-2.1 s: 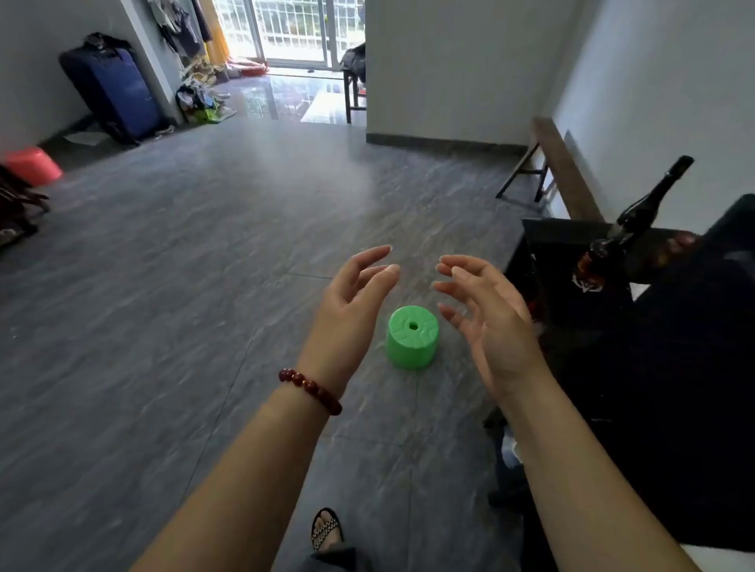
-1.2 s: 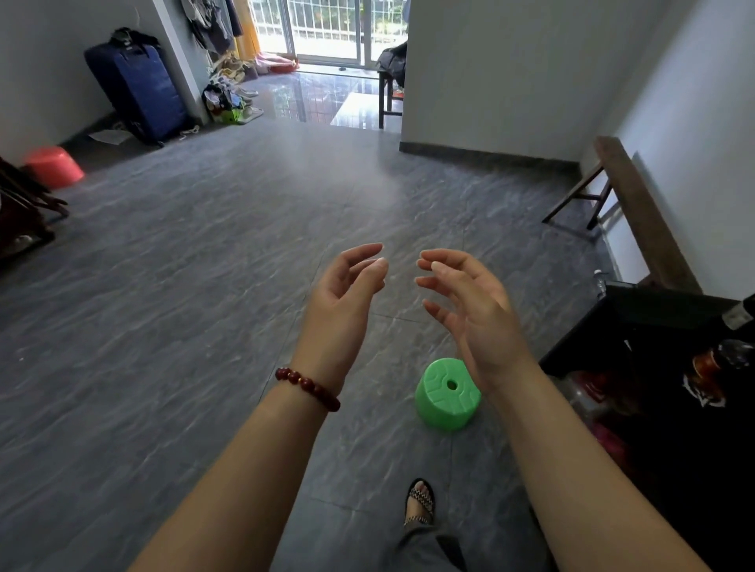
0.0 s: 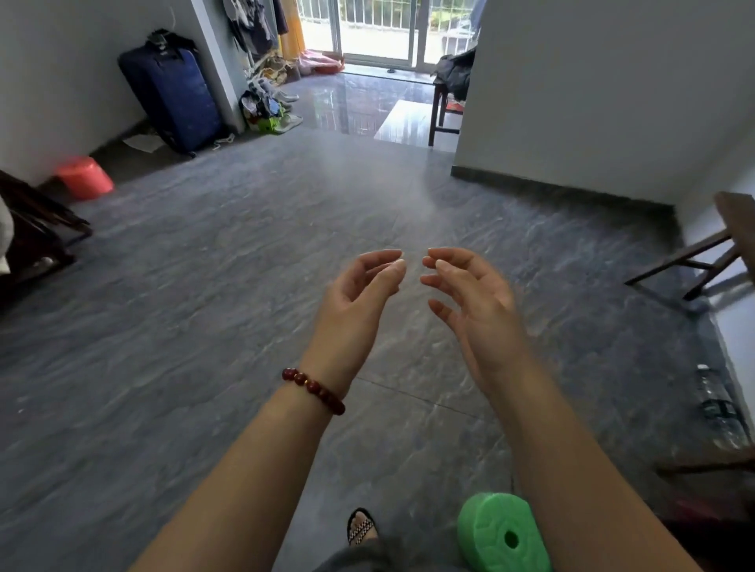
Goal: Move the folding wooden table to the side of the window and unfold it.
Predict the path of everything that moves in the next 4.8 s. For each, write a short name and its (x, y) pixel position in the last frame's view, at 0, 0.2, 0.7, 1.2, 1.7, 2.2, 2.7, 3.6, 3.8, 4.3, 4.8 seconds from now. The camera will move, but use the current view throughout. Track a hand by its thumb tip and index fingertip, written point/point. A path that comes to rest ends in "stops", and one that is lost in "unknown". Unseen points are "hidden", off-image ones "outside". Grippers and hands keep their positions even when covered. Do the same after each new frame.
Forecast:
left hand: (400, 261)/(409, 251) (342, 214)/(350, 208) (328, 97)/(334, 98) (331, 48)/(336, 48) (269, 10)/(274, 11) (228, 2)/(231, 4) outside outside outside outside outside
right hand: (434, 261)/(427, 254) (384, 219)/(375, 209) (351, 105)/(344, 101) (350, 56)/(344, 51) (285, 18)/(280, 15) (245, 9)/(240, 7) outside outside outside outside outside

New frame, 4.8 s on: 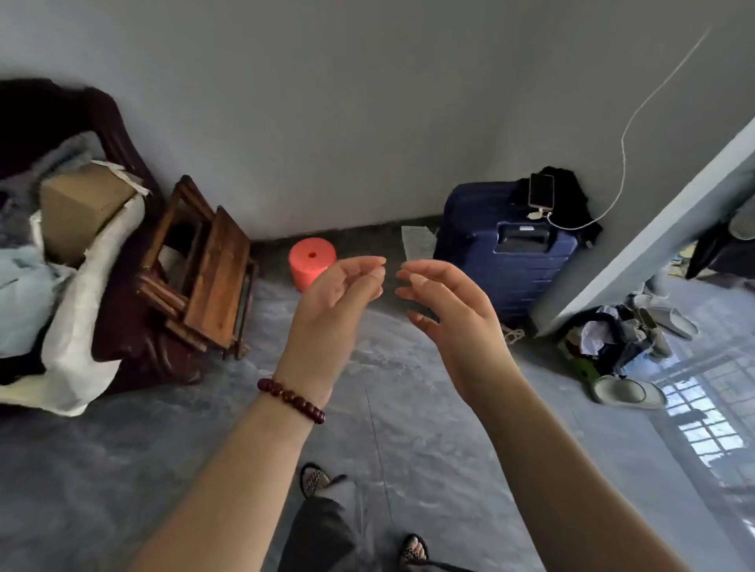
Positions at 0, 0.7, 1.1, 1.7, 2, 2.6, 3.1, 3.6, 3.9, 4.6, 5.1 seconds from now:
folding wooden table: (204, 272) (204, 272) (204, 272) (204, 272) (204, 272) (204, 272) (204, 272) (206, 274) (206, 275) (236, 273) (255, 290)
left hand: (379, 267)/(388, 259) (187, 127)/(196, 122) (144, 97)/(152, 95) (110, 65)/(116, 64) (102, 73)/(108, 72) (96, 138)/(100, 135) (147, 198)/(153, 199) (160, 222)/(158, 219) (159, 222)/(160, 221) (174, 225)/(184, 224) (200, 235)/(211, 229)
right hand: (411, 281)/(399, 270) (198, 124)/(194, 123) (161, 100)/(151, 91) (129, 72)/(122, 64) (119, 85)/(116, 79) (101, 139)/(101, 135) (145, 204)/(146, 201) (154, 230)/(162, 229) (155, 234)/(168, 236) (185, 237)/(191, 245) (215, 260)/(211, 265)

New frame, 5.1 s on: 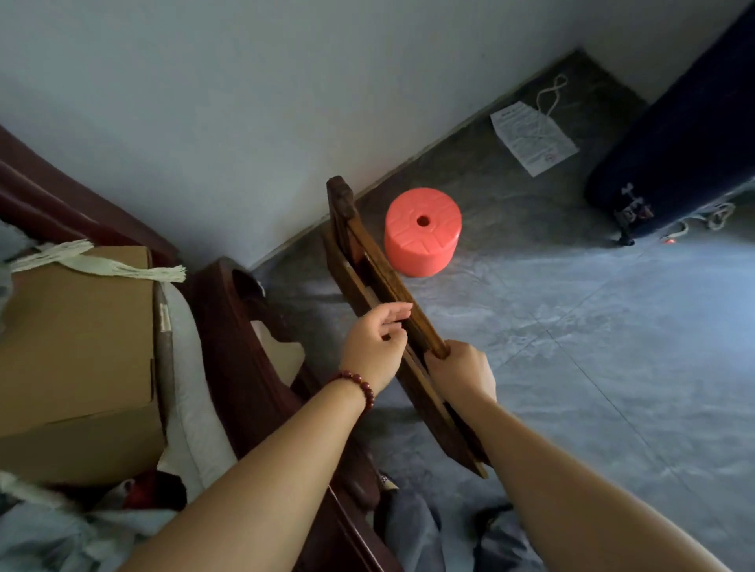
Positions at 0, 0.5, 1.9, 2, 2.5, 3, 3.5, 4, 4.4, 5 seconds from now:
folding wooden table: (403, 321) (542, 388) outside outside outside outside outside outside outside hidden
left hand: (403, 328)/(417, 305) (533, 371)/(541, 359) outside outside outside outside unknown
right hand: (433, 352)/(431, 366) (573, 403)/(573, 406) outside outside outside outside unknown

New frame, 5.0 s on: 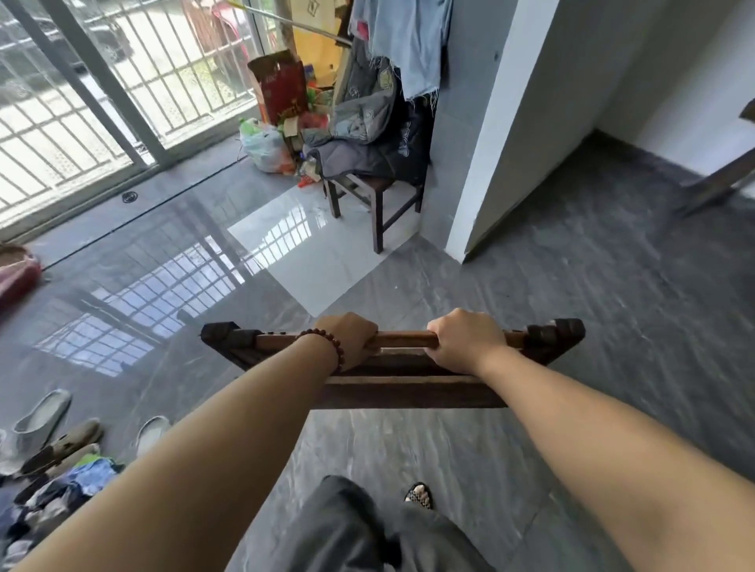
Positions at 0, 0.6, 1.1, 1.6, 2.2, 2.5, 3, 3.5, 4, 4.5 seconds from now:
folding wooden table: (399, 364) (332, 237) (278, 164) (233, 129) (157, 109) (122, 96) (65, 84) (23, 78) (4, 66) (13, 65)
left hand: (380, 339)/(367, 343) (318, 223)/(311, 228) (263, 154)/(256, 160) (218, 123)/(214, 130) (142, 106)/(137, 112) (106, 91)/(104, 98) (51, 81)/(50, 90) (7, 76)/(8, 84) outside (0, 67)/(1, 74)
right hand: (422, 336)/(431, 343) (349, 217)/(360, 226) (290, 144)/(300, 147) (240, 105)/(250, 112) (165, 90)/(175, 97) (131, 80)/(141, 85) (73, 67)/(79, 73) (31, 65)/(40, 69) (10, 52)/(14, 56) (18, 49)/(22, 53)

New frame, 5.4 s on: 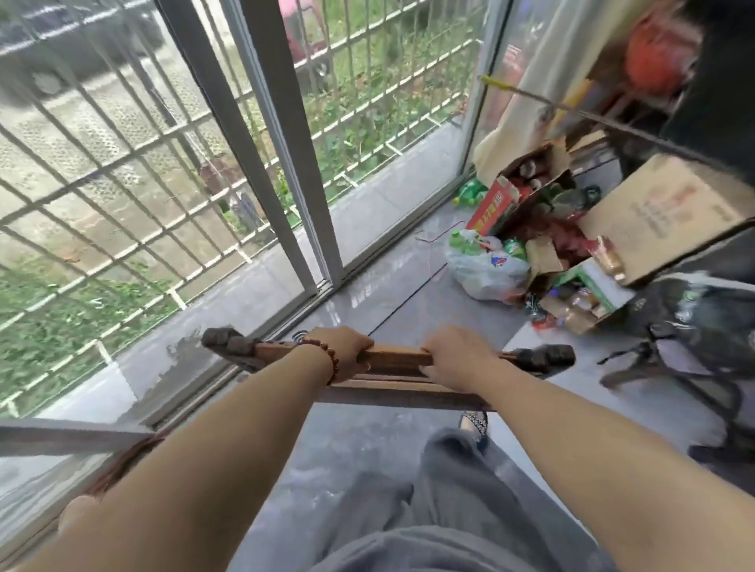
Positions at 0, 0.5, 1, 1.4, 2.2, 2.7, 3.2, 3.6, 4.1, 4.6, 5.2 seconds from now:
folding wooden table: (392, 370) (488, 419) (601, 462) (642, 485) (543, 494) (512, 481) (510, 479) (511, 482) (518, 486) (518, 487) (525, 497)
left hand: (371, 357)/(366, 355) (469, 395)/(462, 390) (580, 441)/(567, 438) (616, 478)/(602, 473) (526, 510)/(525, 498) (493, 494)/(493, 490) (491, 498)/(489, 488) (492, 499)/(493, 486) (488, 495)/(489, 482) (487, 496)/(487, 481) (499, 504)/(497, 494)
right hand: (418, 361)/(425, 358) (523, 414)/(524, 418) (641, 459)/(636, 461) (676, 469)/(674, 469) (562, 473)/(557, 469) (526, 457)/(524, 453) (529, 456)/(526, 453) (531, 448)/(522, 450) (532, 447)/(531, 456) (535, 447)/(533, 455) (539, 457)/(539, 457)

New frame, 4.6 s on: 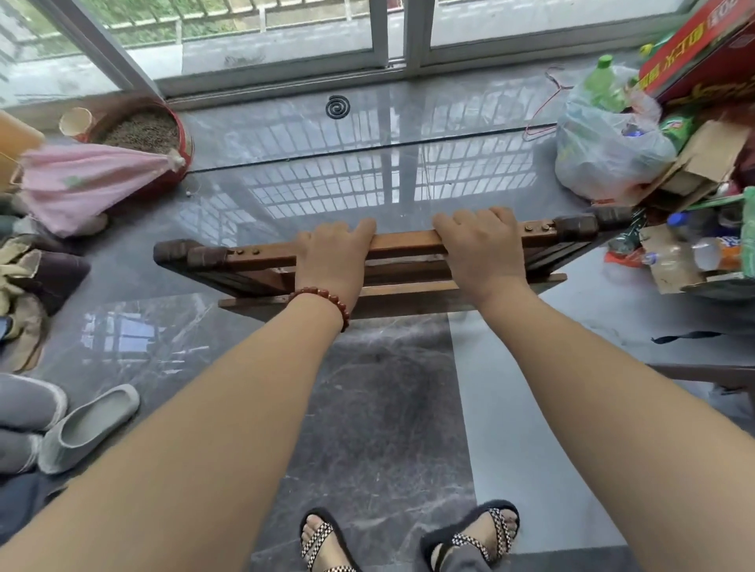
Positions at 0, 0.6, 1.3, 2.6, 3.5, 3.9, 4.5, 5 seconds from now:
folding wooden table: (398, 268) (396, 284) (394, 287) (384, 297) (398, 300) (397, 291) (396, 288) (399, 296)
left hand: (347, 241)/(363, 228) (355, 260)/(362, 249) (360, 271)/(360, 251) (370, 274)/(365, 249) (399, 307)/(390, 281) (393, 311)/(389, 276) (413, 316)/(386, 274) (411, 316)/(376, 275)
right hand: (465, 249)/(450, 245) (461, 267)/(455, 245) (468, 315)/(448, 280) (404, 296)/(405, 278) (479, 308)/(491, 300) (508, 298)/(543, 293) (513, 292)/(536, 281) (505, 311)/(532, 303)

